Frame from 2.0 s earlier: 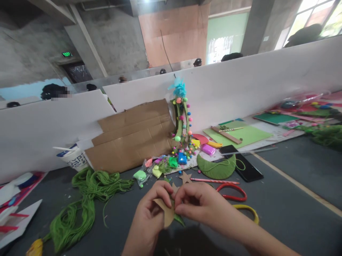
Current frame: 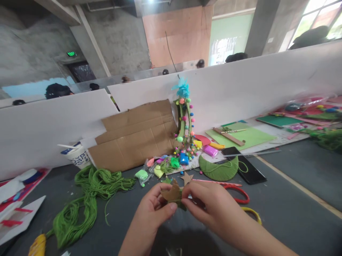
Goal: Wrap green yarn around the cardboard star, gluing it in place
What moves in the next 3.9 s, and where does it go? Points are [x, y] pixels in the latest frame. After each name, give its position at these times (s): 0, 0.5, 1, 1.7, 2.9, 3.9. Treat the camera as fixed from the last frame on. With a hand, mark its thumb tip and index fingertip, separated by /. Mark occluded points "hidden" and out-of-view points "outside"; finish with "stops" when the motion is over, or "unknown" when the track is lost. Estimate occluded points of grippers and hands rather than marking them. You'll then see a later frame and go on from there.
cardboard star partly wrapped in green yarn: [174, 194] [175, 192] [173, 191] [171, 193] [170, 188] [155, 211]
left hand: [179, 202]/[175, 190] [180, 196]/[185, 189] [178, 193]/[182, 194] [173, 194]/[175, 193] [176, 189]/[174, 189] [160, 212]/[156, 218]
right hand: [185, 200]/[185, 206] [186, 200]/[187, 207] [185, 196]/[186, 205] [182, 195]/[184, 201] [178, 193]/[180, 199] unknown

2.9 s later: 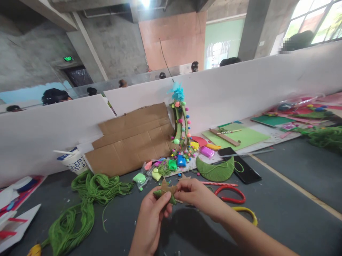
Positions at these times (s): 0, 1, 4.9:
cardboard star partly wrapped in green yarn: [167, 191] [152, 214] [172, 234]
strand of green yarn: [177, 192] hidden [189, 211]
yellow glue gun with orange trigger: hidden outside [212, 253]
left hand: [172, 192]/[171, 192] [158, 215]/[153, 222] [178, 235]/[173, 237]

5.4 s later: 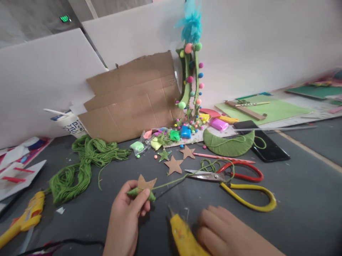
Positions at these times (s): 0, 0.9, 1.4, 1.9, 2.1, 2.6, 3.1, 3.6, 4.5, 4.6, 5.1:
cardboard star partly wrapped in green yarn: [144, 188] [160, 199] [165, 202] [177, 225] [179, 227] [168, 209] [165, 205] [164, 202] [159, 199] [159, 199] [166, 212]
strand of green yarn: [182, 178] [207, 176] [208, 174] [211, 173] [211, 174] [212, 174] [211, 182] [210, 182] [211, 182] [211, 182] [211, 174]
yellow glue gun with orange trigger: [187, 240] [174, 246] stops
left hand: [151, 188]/[145, 189] [167, 200]/[162, 198] [170, 202]/[168, 201] [184, 232]/[175, 225] [181, 236]/[177, 228] [175, 211]/[169, 215] [175, 204]/[171, 207] [168, 198]/[166, 201] [167, 201]/[162, 197] [167, 202]/[162, 198] [175, 220]/[169, 213]
right hand: [198, 241]/[207, 247] [173, 205]/[174, 205] [169, 210]/[179, 211] [190, 223]/[194, 227] [189, 227]/[193, 228] [183, 206]/[179, 214] [178, 217]/[179, 231] [180, 217]/[180, 232] [180, 221]/[173, 218] [181, 223]/[173, 219] [179, 206]/[173, 216]

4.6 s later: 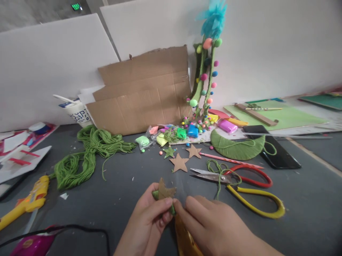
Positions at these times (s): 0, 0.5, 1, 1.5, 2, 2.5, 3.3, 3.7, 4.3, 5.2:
cardboard star partly wrapped in green yarn: [166, 194] [172, 207] [180, 220] [176, 218] [169, 204] [168, 199] [169, 199] [174, 209] [177, 215] [178, 213]
strand of green yarn: [219, 182] [220, 175] [221, 175] [221, 175] [221, 179] [220, 183] [219, 179] [221, 175] [221, 174] [221, 173]
left hand: [174, 198]/[169, 193] [183, 216]/[175, 209] [189, 237]/[182, 220] [185, 234]/[182, 225] [183, 210]/[176, 208] [178, 206]/[175, 199] [180, 207]/[175, 206] [182, 219]/[180, 215] [188, 228]/[183, 226] [187, 225]/[184, 221]
right hand: [186, 220]/[179, 216] [185, 204]/[179, 212] [195, 210]/[195, 217] [191, 215]/[190, 218] [186, 207]/[182, 215] [190, 217]/[184, 226] [185, 213]/[185, 222] [187, 206]/[185, 215] [193, 211]/[198, 220] [193, 210]/[189, 212]

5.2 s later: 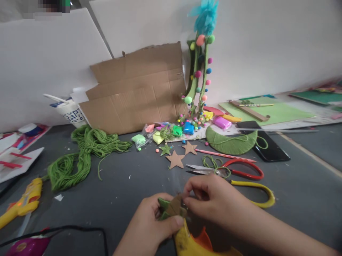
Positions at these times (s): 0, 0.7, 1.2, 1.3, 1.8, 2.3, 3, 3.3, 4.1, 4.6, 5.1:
cardboard star partly wrapped in green yarn: [174, 208] [171, 208] [174, 213] [173, 210] [166, 199] [164, 196] [169, 205] [173, 210] [166, 202] [164, 196] [164, 200]
strand of green yarn: [215, 167] [215, 171] [214, 168] [215, 169] [216, 179] [215, 179] [215, 169] [216, 168] [215, 173] [215, 187] [222, 182]
left hand: [183, 218]/[179, 215] [178, 215]/[180, 217] [182, 221]/[180, 223] [182, 219]/[179, 221] [179, 205]/[175, 204] [175, 202]/[171, 196] [180, 214]/[175, 212] [184, 227]/[176, 215] [175, 204]/[176, 210] [174, 201]/[170, 197] [177, 209]/[173, 206]
right hand: [188, 204]/[185, 206] [185, 208]/[186, 206] [191, 205]/[191, 211] [188, 204]/[188, 209] [187, 212]/[186, 226] [191, 215]/[184, 225] [183, 203]/[181, 211] [183, 203]/[185, 212] [183, 202]/[179, 211] [187, 215]/[183, 226] [182, 204]/[179, 217]

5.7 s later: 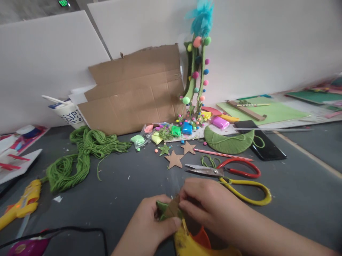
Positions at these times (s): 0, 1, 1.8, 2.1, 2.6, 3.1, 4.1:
cardboard star partly wrapped in green yarn: [171, 210] [165, 203] [160, 193] [161, 195] [168, 207] [172, 210] [163, 194]
strand of green yarn: hidden [183, 210] [217, 186] [218, 185] hidden hidden hidden
left hand: [183, 221]/[179, 221] [177, 207]/[173, 213] [171, 199]/[167, 198] [172, 201]/[169, 198] [182, 221]/[171, 214] [181, 226]/[175, 217] [174, 199]/[173, 197]
right hand: [186, 202]/[185, 210] [184, 197]/[184, 205] [185, 210]/[183, 223] [183, 208]/[182, 220] [183, 205]/[181, 214] [181, 201]/[184, 210] [177, 201]/[173, 208]

